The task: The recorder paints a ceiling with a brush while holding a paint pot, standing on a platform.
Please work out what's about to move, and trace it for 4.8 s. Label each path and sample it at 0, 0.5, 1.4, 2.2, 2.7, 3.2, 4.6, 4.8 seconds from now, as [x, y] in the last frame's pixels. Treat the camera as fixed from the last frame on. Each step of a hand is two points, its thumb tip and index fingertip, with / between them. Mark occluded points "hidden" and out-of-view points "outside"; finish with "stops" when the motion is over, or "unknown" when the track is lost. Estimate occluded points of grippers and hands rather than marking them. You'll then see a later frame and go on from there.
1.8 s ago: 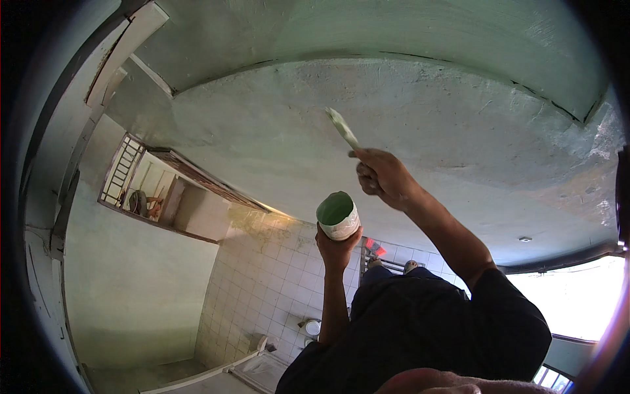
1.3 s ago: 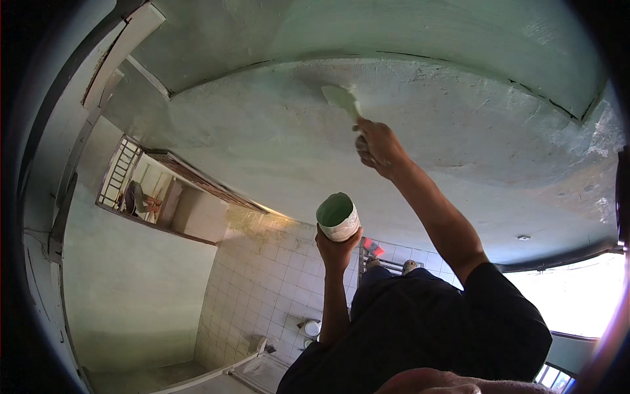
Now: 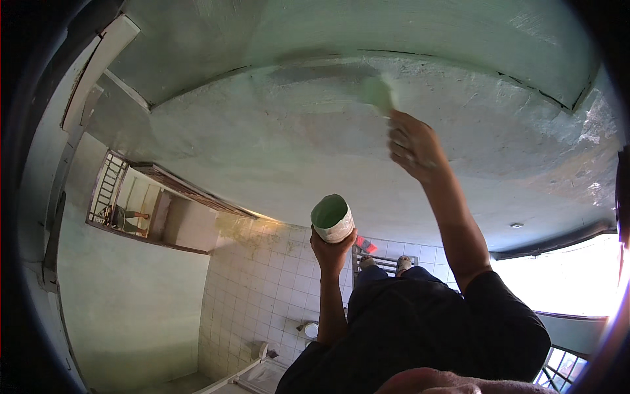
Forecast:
paintbrush coated in pale green paint: [383, 100] [266, 87] [308, 88] [488, 123] [241, 105] [434, 94] [513, 129] [437, 92]
small white paint pot with green interior: [333, 218] [333, 219] [325, 230] [331, 225] [323, 234] [330, 228] [339, 231] [341, 234]
left hand: [355, 230]/[330, 217] [357, 230]/[332, 216] [349, 241]/[322, 227] [353, 237]/[327, 222] [348, 244]/[320, 230] [353, 240]/[326, 225] [361, 243]/[336, 227] [362, 247]/[337, 230]
right hand: [387, 113]/[392, 125] [266, 99]/[272, 107] [289, 99]/[287, 113] [478, 131]/[468, 143] [247, 105]/[245, 118] [449, 104]/[449, 121] [500, 136]/[491, 144] [414, 91]/[406, 107]

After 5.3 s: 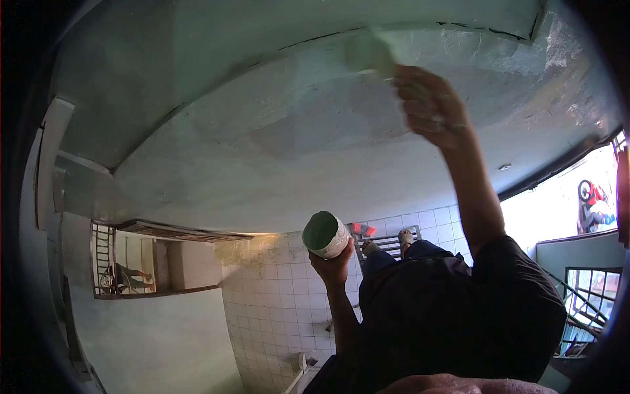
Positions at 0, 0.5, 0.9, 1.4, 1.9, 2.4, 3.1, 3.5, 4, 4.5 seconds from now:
paintbrush coated in pale green paint: [379, 60] [342, 76] [350, 67] [479, 63] [259, 105] [474, 82] [332, 102] [421, 84] [329, 98] [458, 80]
small white paint pot with green interior: [326, 234] [328, 234] [328, 233] [339, 215] [335, 221] [335, 227] [331, 233] [333, 235] [331, 232] [336, 226]
left hand: [352, 240]/[322, 231] [354, 241]/[322, 231] [353, 240]/[322, 227] [363, 227]/[332, 211] [360, 230]/[331, 218] [359, 236]/[328, 226] [355, 239]/[324, 231] [355, 242]/[325, 233] [355, 239]/[326, 227] [357, 235]/[329, 223]
right hand: [409, 67]/[404, 82] [321, 89]/[320, 106] [371, 81]/[372, 94] [469, 75]/[470, 87] [276, 116]/[271, 126] [460, 90]/[456, 105] [343, 113]/[352, 125] [409, 99]/[406, 118] [342, 109]/[344, 118] [450, 91]/[448, 106]

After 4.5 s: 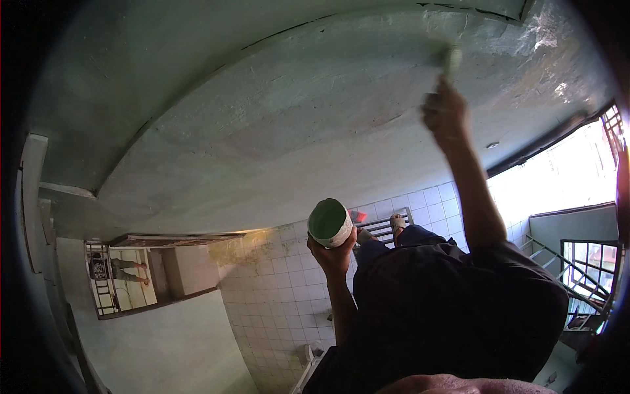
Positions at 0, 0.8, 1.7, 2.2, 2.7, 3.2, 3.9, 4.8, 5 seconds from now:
paintbrush coated in pale green paint: [450, 66] [482, 73] [485, 63] [454, 69] [427, 73] [506, 97] [490, 77] [509, 69] [442, 82]
small white paint pot with green interior: [330, 223] [332, 222] [341, 215] [345, 207] [350, 203] stops
left hand: [353, 230]/[322, 220] [353, 230]/[326, 219] [363, 227]/[332, 210] [369, 221]/[338, 201] [372, 217]/[345, 197] [377, 215]/[355, 193] stops
right hand: [441, 77]/[439, 94] [467, 80]/[465, 92] [477, 72]/[473, 84] [469, 86]/[461, 85] [430, 92]/[427, 107] [502, 116]/[495, 124] [497, 92]/[495, 93] [508, 81]/[499, 86] [445, 93]/[438, 110]

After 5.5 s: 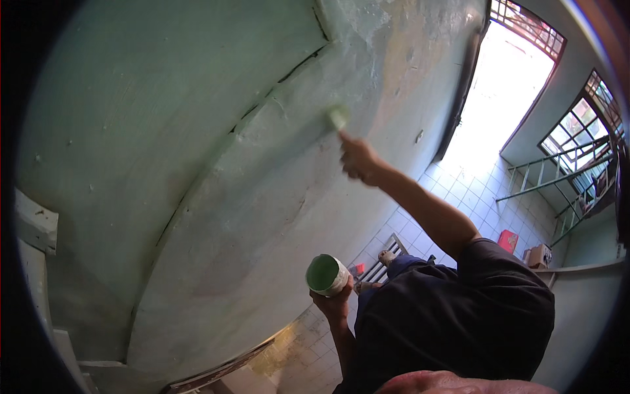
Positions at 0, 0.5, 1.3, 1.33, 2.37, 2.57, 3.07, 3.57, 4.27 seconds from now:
paintbrush coated in pale green paint: [339, 123] [322, 126] [374, 92] [380, 85] [343, 149] [380, 98] [334, 179] [319, 153] [354, 133]
small white paint pot with green interior: [327, 276] [328, 273] [329, 276] [329, 277] [328, 274] [326, 279] [327, 277] [319, 288] [317, 294]
left hand: [351, 276]/[321, 270] [352, 274]/[325, 267] [353, 279]/[325, 271] [353, 280]/[324, 272] [354, 279]/[328, 269] [351, 282]/[325, 273] [350, 280]/[323, 272] [344, 289]/[316, 283] [339, 295]/[312, 292]
right hand: [341, 134]/[345, 149] [320, 135]/[327, 157] [381, 97]/[378, 117] [376, 95]/[373, 115] [362, 148]/[368, 167] [378, 100]/[377, 121] [348, 186]/[352, 203] [325, 187]/[327, 189] [356, 148]/[360, 155]

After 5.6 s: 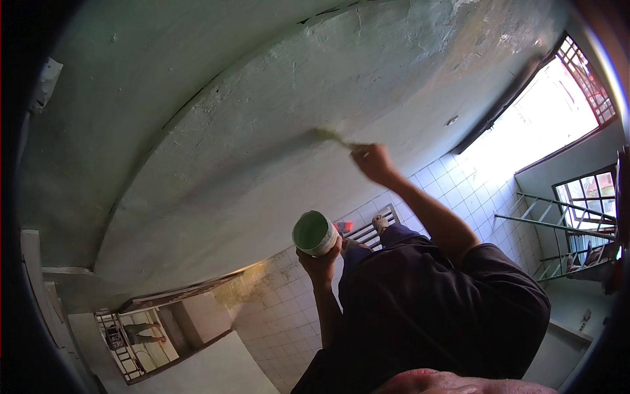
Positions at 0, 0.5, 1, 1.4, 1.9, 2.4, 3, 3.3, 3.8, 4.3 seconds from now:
paintbrush coated in pale green paint: [337, 140] [414, 119] [369, 196] [353, 222] [347, 219] [351, 214] [356, 205] [356, 202] [358, 204] [356, 209]
small white paint pot with green interior: [315, 233] [329, 218] [348, 205] [350, 216] [351, 216] [355, 214] [353, 205] stops
left hand: [339, 239]/[309, 230] [350, 230]/[326, 215] [358, 223]/[336, 198] [365, 230]/[343, 203] [368, 227]/[341, 205] [374, 228]/[346, 202] [372, 222]/[345, 199] [370, 219]/[346, 196] [368, 220]/[343, 195] [362, 221]/[335, 199]
right hand: [354, 155]/[354, 150] [431, 131]/[429, 137] [407, 191]/[403, 179] [382, 223]/[378, 211] [360, 217]/[360, 211] [366, 218]/[368, 212] [382, 216]/[374, 209] [385, 215]/[375, 208] [387, 225]/[383, 218] [388, 229]/[388, 223]

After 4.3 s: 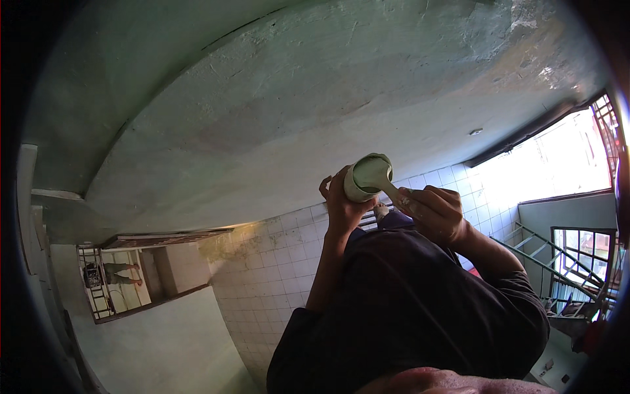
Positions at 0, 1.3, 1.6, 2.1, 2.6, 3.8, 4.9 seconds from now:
paintbrush coated in pale green paint: [380, 179] [413, 161] [412, 163] [412, 166] [424, 164] [490, 93] [399, 61]
small white paint pot with green interior: [367, 177] [374, 177] [381, 174] [385, 176] [391, 175] [389, 170] [378, 172]
left hand: [374, 198]/[354, 168] [383, 196]/[367, 168] [382, 195]/[367, 164] [387, 195]/[372, 167] [393, 195]/[379, 164] [401, 192]/[386, 165] [398, 191]/[380, 167]
right hand: [406, 209]/[408, 201] [445, 145]/[446, 141] [434, 149]/[444, 151] [431, 159]/[441, 164] [457, 164]/[461, 162] [503, 113]/[502, 105] [413, 94]/[417, 96]

